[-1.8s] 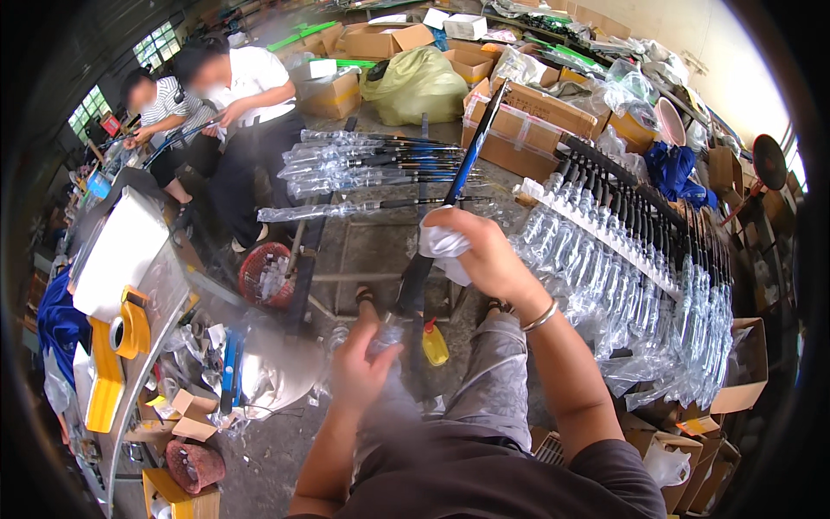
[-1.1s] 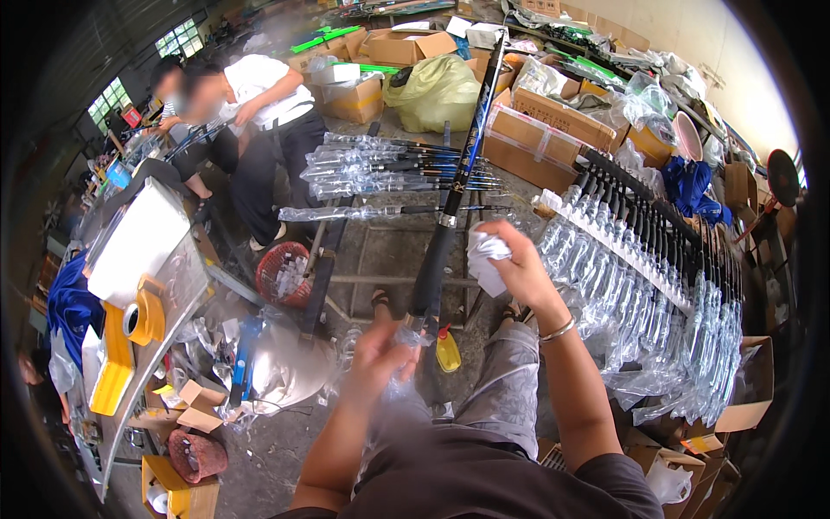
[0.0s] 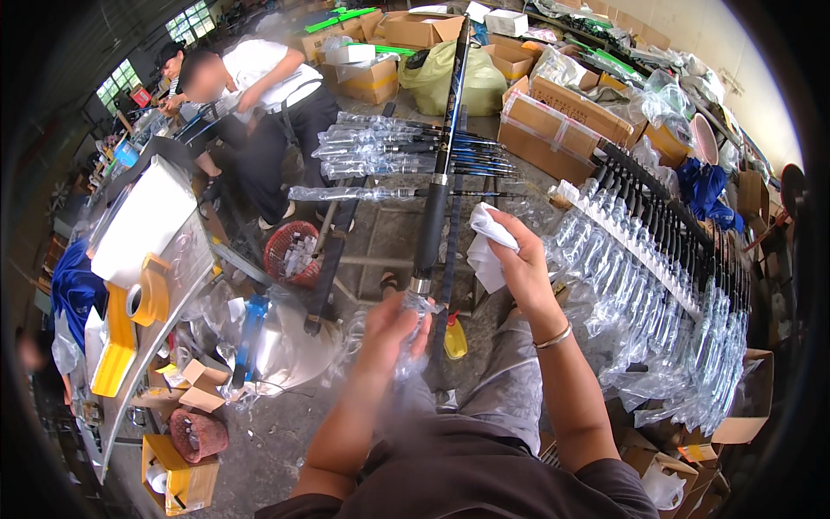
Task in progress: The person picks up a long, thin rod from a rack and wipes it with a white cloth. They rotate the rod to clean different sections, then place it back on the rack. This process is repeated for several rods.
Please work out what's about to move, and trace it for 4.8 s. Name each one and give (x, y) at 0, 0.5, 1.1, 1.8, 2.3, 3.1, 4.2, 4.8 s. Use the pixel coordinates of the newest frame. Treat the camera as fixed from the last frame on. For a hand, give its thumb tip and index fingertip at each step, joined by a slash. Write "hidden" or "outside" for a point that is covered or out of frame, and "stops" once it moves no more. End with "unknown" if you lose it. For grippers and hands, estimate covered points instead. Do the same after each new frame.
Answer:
black and blue fishing rod with plastic-wrapped handle: (428, 247) (420, 209) (563, 219) (703, 290) (701, 289) (702, 292) (703, 293) hidden
white cloth: (489, 247) (460, 356) hidden hidden hidden hidden hidden (580, 352)
left hand: (413, 310)/(426, 302) (430, 267)/(423, 259) (484, 290)/(463, 239) (406, 350)/(403, 324) (404, 349)/(401, 326) (404, 348)/(401, 328) (406, 347)/(403, 330) (419, 349)/(414, 333)
right hand: (490, 239)/(482, 213) (439, 365)/(449, 359) (531, 354)/(528, 345) (682, 338)/(681, 348) (682, 340)/(686, 345) (672, 351)/(687, 348) (677, 351)/(685, 352) (591, 336)/(580, 325)

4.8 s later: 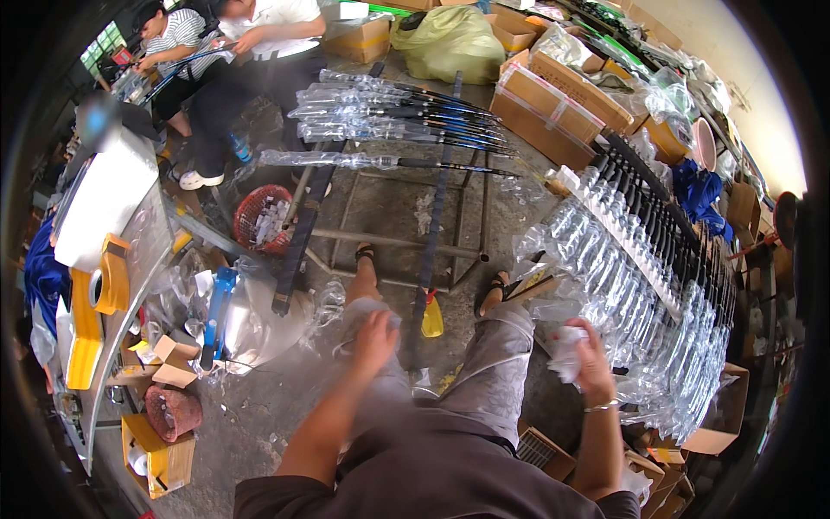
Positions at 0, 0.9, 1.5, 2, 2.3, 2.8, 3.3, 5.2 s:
black and blue fishing rod with plastic-wrapped handle: (405, 136) (405, 136) (415, 138) (431, 41) (425, 83) (441, 114) (416, 147) (359, 172)
white cloth: (565, 353) (491, 343) (494, 344) (483, 345) (425, 333) hidden hidden (426, 300)
left hand: (394, 331)/(389, 314) (409, 163)/(413, 149) (400, 142)/(403, 138) (420, 68)/(403, 53) (453, 110)/(445, 114) (467, 268)/(462, 246) (416, 258)/(433, 253) (401, 266)/(378, 261)
right hand: (579, 339)/(568, 323) (502, 333)/(483, 329) (507, 335)/(481, 333) (476, 330)/(475, 331) (406, 331)/(420, 278) (417, 347)/(432, 325) (404, 373)/(393, 356) (438, 313)/(424, 295)

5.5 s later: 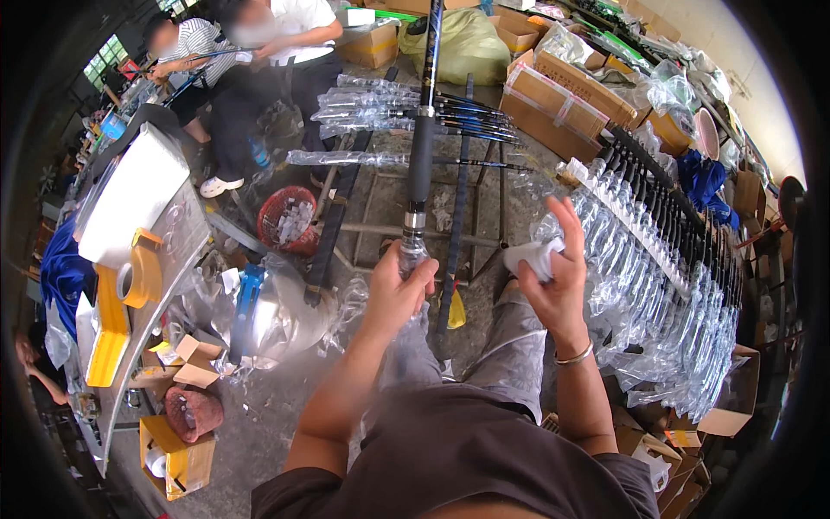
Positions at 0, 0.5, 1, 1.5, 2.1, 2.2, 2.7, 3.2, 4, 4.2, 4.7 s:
black and blue fishing rod with plastic-wrapped handle: (419, 182) (439, 206) (434, 208) (438, 200) (375, 156) (375, 158) (392, 164) (417, 163) (426, 176) (432, 185) (453, 214)
white cloth: (533, 258) (521, 219) (488, 232) (460, 311) (442, 272) (446, 268) (451, 269) (447, 286) (461, 284) (494, 251) (515, 201)
left hand: (432, 259)/(422, 260) (424, 274)/(429, 287) (428, 283)/(426, 289) (450, 301)/(429, 273) (421, 256)/(398, 244) (419, 257)/(396, 246) (432, 266)/(403, 246) (439, 271)/(415, 249) (447, 273)/(429, 254) (451, 278)/(433, 270) (444, 292)/(437, 290)
right hand: (526, 258)/(531, 258) (501, 210)/(516, 196) (499, 239)/(509, 240) (451, 309)/(464, 302) (459, 291)/(452, 267) (463, 280)/(454, 251) (468, 262)/(453, 245) (442, 303)/(434, 274) (459, 294)/(451, 272) (488, 248)/(494, 233) (500, 204)/(513, 169)

